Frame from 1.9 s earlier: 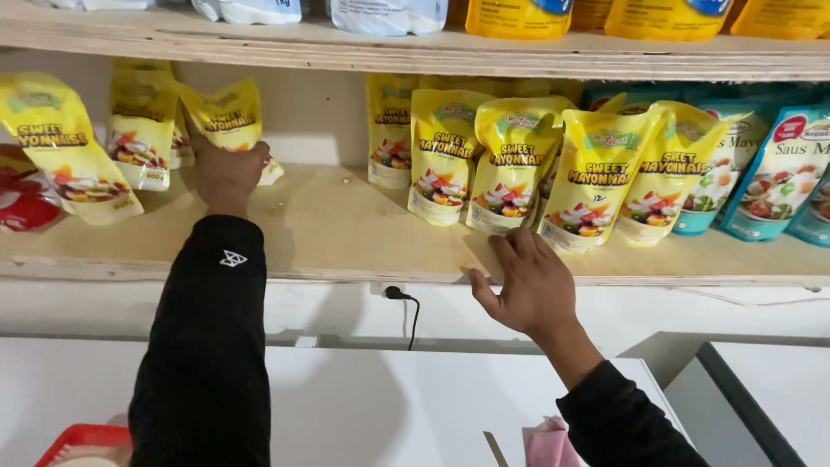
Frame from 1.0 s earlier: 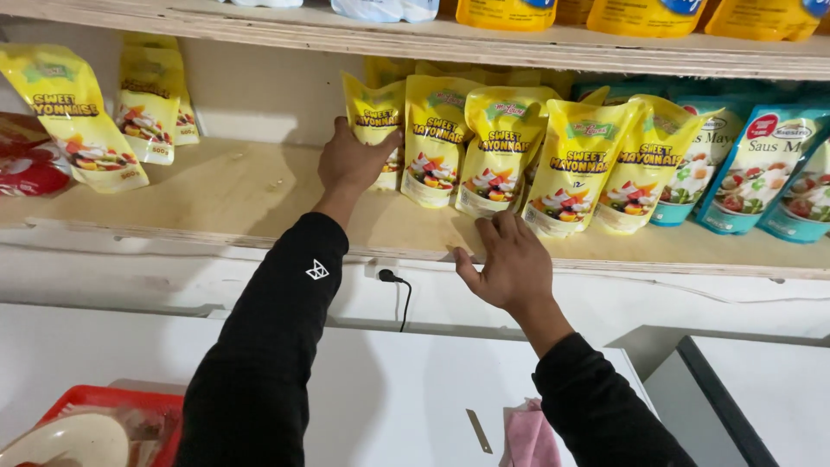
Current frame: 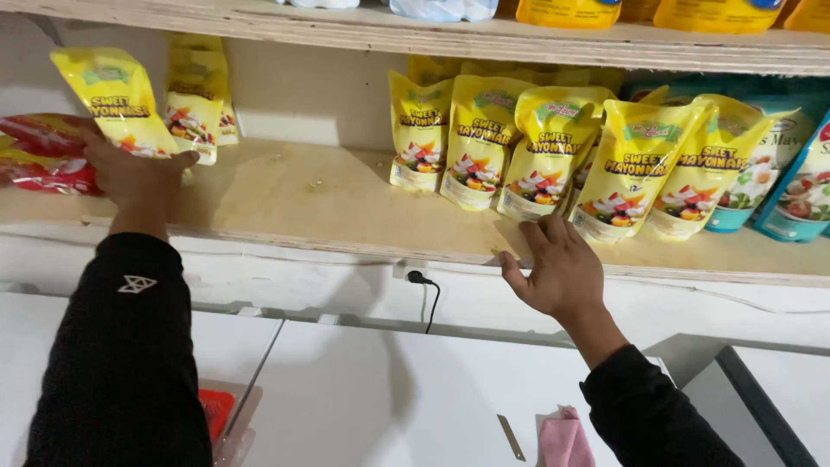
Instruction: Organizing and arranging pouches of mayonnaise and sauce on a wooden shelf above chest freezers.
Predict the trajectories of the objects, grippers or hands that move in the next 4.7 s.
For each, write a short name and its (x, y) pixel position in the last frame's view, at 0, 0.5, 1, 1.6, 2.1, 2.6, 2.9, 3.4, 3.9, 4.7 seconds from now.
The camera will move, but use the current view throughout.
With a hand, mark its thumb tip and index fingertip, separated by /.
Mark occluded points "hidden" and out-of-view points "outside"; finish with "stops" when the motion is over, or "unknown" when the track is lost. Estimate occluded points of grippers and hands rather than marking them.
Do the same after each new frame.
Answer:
yellow sweet mayonnaise pouch: (124, 114) (201, 127) (341, 136) (417, 142) (403, 147) stops
yellow sweet mayonnaise pouch: (193, 108) (193, 108) (193, 108) (193, 108) (193, 108) (193, 108) (193, 108) (171, 115) (231, 118) (301, 91)
left hand: (193, 153)/(83, 131) (249, 152)/(184, 142) (381, 170)/(321, 155) (458, 173)/(391, 153) (380, 161)/(330, 148) (255, 161)/(215, 130) (198, 160)/(123, 109) (210, 138)/(147, 107) (286, 117)/(228, 93) (371, 81)/(342, 84)
right hand: (504, 253)/(527, 228) (495, 263)/(517, 232) (493, 266)/(517, 234) (491, 261)/(517, 234) (482, 263)/(506, 239) (342, 256)/(349, 240) (292, 256)/(300, 225) (297, 267)/(303, 225) (309, 278)/(305, 226) (308, 280)/(314, 241)

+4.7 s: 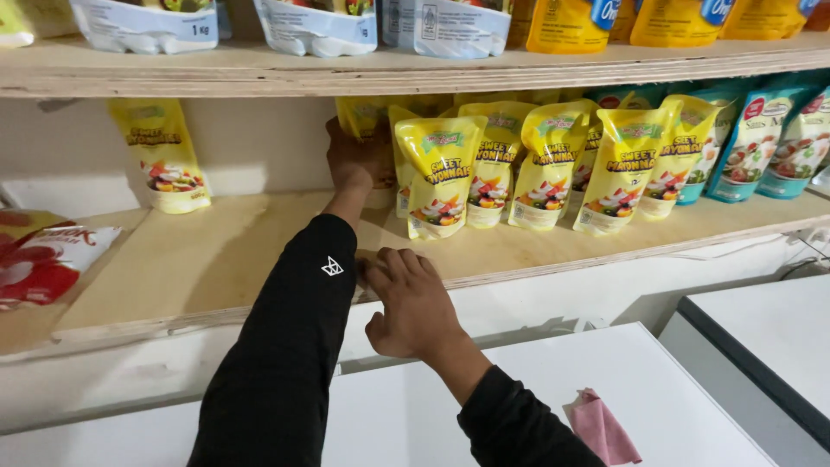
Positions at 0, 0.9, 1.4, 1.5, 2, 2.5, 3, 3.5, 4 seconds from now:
yellow sweet mayonnaise pouch: (367, 136) (356, 104) stops
yellow sweet mayonnaise pouch: (163, 153) (184, 151) (287, 155) (308, 155) (350, 169) (364, 165) (360, 170) stops
red and white sauce packet: (45, 263) (45, 263) (45, 263) (45, 263) (45, 263) (45, 263) (17, 277) (98, 210) (291, 240)
left hand: (386, 119)/(349, 123) (224, 157)/(158, 145) (327, 158)/(267, 150) (344, 161)/(288, 154) (383, 164)/(329, 160) (393, 159)/(342, 152) (140, 234)/(82, 212) (106, 218)/(51, 203) (332, 240)/(277, 226)
right hand: (377, 323)/(373, 282) (377, 317)/(353, 260) (373, 323)/(351, 263) (373, 325)/(352, 263) (372, 326)/(353, 267) (369, 325)/(355, 273) (370, 324)/(351, 265) (366, 323)/(344, 261) (359, 322)/(341, 266)

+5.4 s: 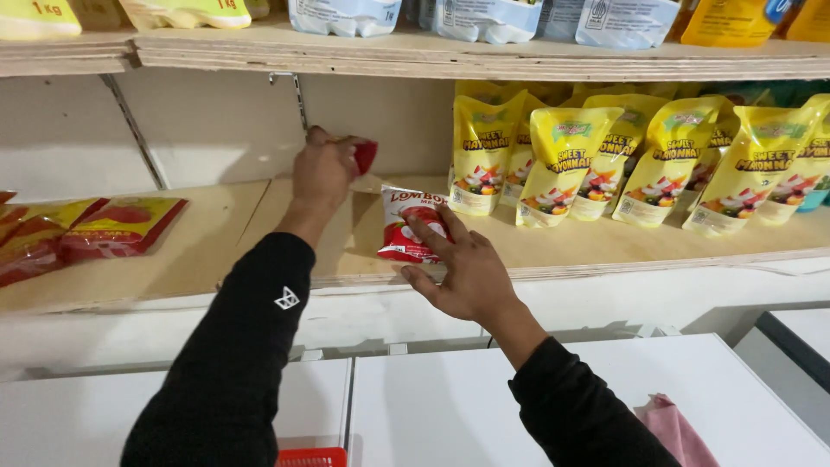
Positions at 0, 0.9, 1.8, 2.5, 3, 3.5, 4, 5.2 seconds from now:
red and white sauce packet: (414, 224) (414, 223) (394, 232) stops
red and yellow sauce packet: (355, 154) (409, 181) (387, 176) stops
red and yellow sauce packet: (123, 226) (123, 226) (123, 226) (208, 180) (348, 191) (307, 187) stops
red and yellow sauce packet: (36, 246) (36, 246) (36, 246) (36, 246) (36, 246) outside (131, 207) (298, 230)
left hand: (352, 140)/(352, 146) (421, 181)/(400, 166) (191, 183)/(163, 167) (248, 175)/(214, 157) (367, 172)/(342, 169) (91, 209)/(56, 191) (119, 219)/(103, 201) (66, 221)/(15, 190)
right hand: (405, 275)/(407, 218) (400, 278)/(401, 221) (379, 285)/(402, 201) (312, 283)/(323, 243) (323, 282)/(335, 243) (300, 289)/(274, 241) (276, 279)/(293, 215) (294, 271)/(287, 241)

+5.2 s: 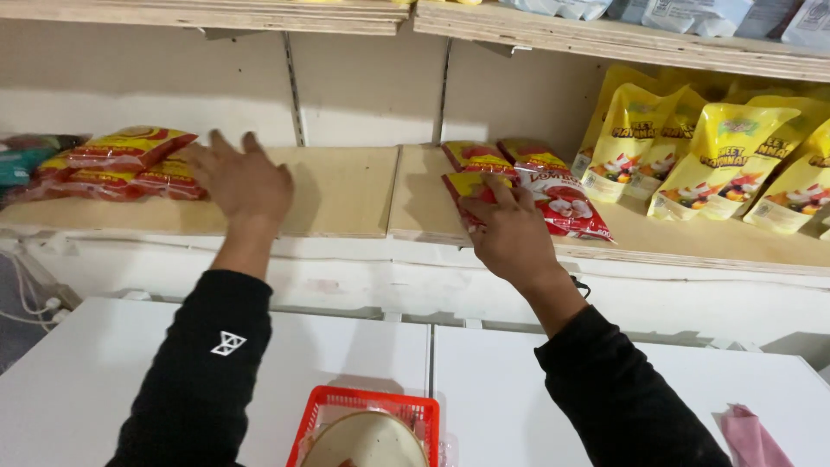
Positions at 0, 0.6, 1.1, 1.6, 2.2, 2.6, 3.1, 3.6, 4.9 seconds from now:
red and yellow sauce packet: (477, 195) (498, 191) (502, 189) (509, 190) (503, 202) stops
red and yellow sauce packet with heart logo: (172, 176) (265, 156) (403, 154) (451, 156) (440, 155) stops
red and yellow sauce packet with heart logo: (130, 147) (130, 147) (130, 147) (130, 147) (187, 170) (202, 169) (248, 177) (428, 197) (426, 196)
red and yellow sauce packet with heart logo: (101, 183) (101, 183) (101, 183) (101, 183) (101, 183) (101, 183) (101, 183) (101, 183) (174, 184)
left hand: (281, 170)/(249, 141) (297, 159)/(283, 167) (460, 164)/(452, 161) (463, 155)/(462, 146) (278, 166)/(250, 141) (214, 182)/(203, 188) (274, 183)/(242, 165) (423, 213)/(436, 177) (182, 188)/(179, 190)
right hand: (471, 229)/(462, 204) (471, 224)/(468, 196) (472, 231)/(469, 201) (470, 224)/(476, 201) (453, 232)/(479, 208) (451, 230)/(472, 203) (451, 228)/(468, 203) (450, 238)/(476, 182) (444, 238)/(429, 188)

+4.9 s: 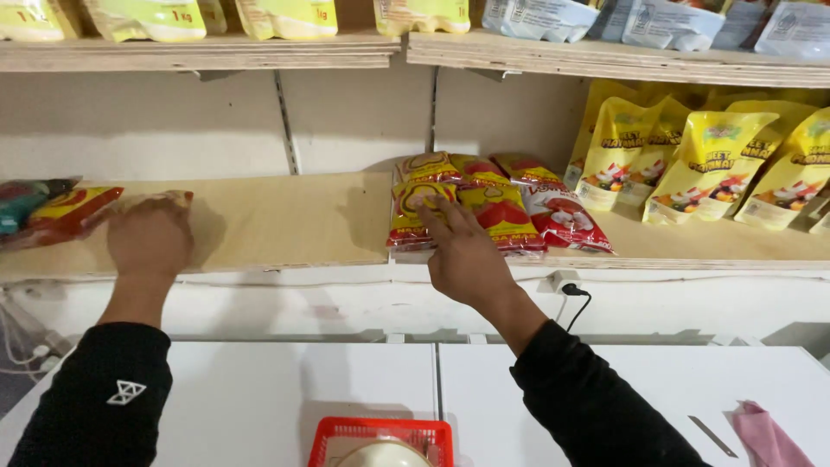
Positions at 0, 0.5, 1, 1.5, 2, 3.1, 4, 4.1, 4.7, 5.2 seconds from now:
red and yellow sauce packet with heart logo: (162, 211) (323, 198) (380, 177) (372, 178) stops
red and yellow sauce packet with heart logo: (71, 213) (71, 213) (71, 213) (73, 201) (245, 199) (346, 220) (367, 227) stops
teal sauce packet: (23, 202) (23, 202) (23, 202) (23, 202) (23, 202) (23, 202) (56, 204) (67, 201) (328, 173) (324, 183)
left hand: (169, 214)/(166, 216) (345, 199)/(325, 176) (394, 174)/(368, 145) (71, 232)/(46, 218) (289, 219)/(288, 214) (363, 265)/(368, 195) (43, 240)/(38, 218) (56, 234)/(48, 252) (327, 181)/(326, 175) (223, 206)/(200, 191)
right hand: (440, 253)/(423, 204) (442, 251)/(420, 208) (432, 255)/(416, 200) (344, 268)/(348, 224) (346, 269)/(361, 226) (345, 261)/(357, 205) (335, 270)/(342, 219) (341, 271)/(344, 218) (351, 274)/(347, 221) (338, 276)/(343, 223)

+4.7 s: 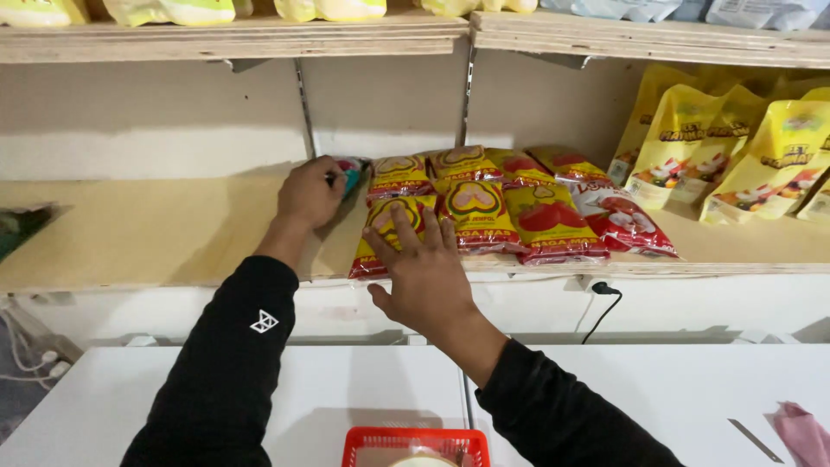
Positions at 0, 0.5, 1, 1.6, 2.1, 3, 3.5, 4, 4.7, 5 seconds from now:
teal sauce packet: (18, 228) (18, 228) outside (202, 236) (295, 240) (317, 251) stops
dark brown sauce packet: hidden hidden outside outside outside outside hidden hidden (317, 222) (361, 227)
left hand: (340, 182)/(338, 176) (229, 213)/(204, 198) (24, 262)/outside (231, 255)/(223, 248) (330, 269)/(322, 263) (64, 224)/(41, 206) unknown
right hand: (375, 289)/(368, 230) (361, 293)/(365, 233) (362, 293)/(364, 230) (367, 297)/(367, 234) (366, 293)/(363, 227) (350, 298)/(359, 234) (354, 292)/(356, 227) (365, 296)/(370, 230) (608, 359)/(607, 317) (660, 371)/(657, 327)

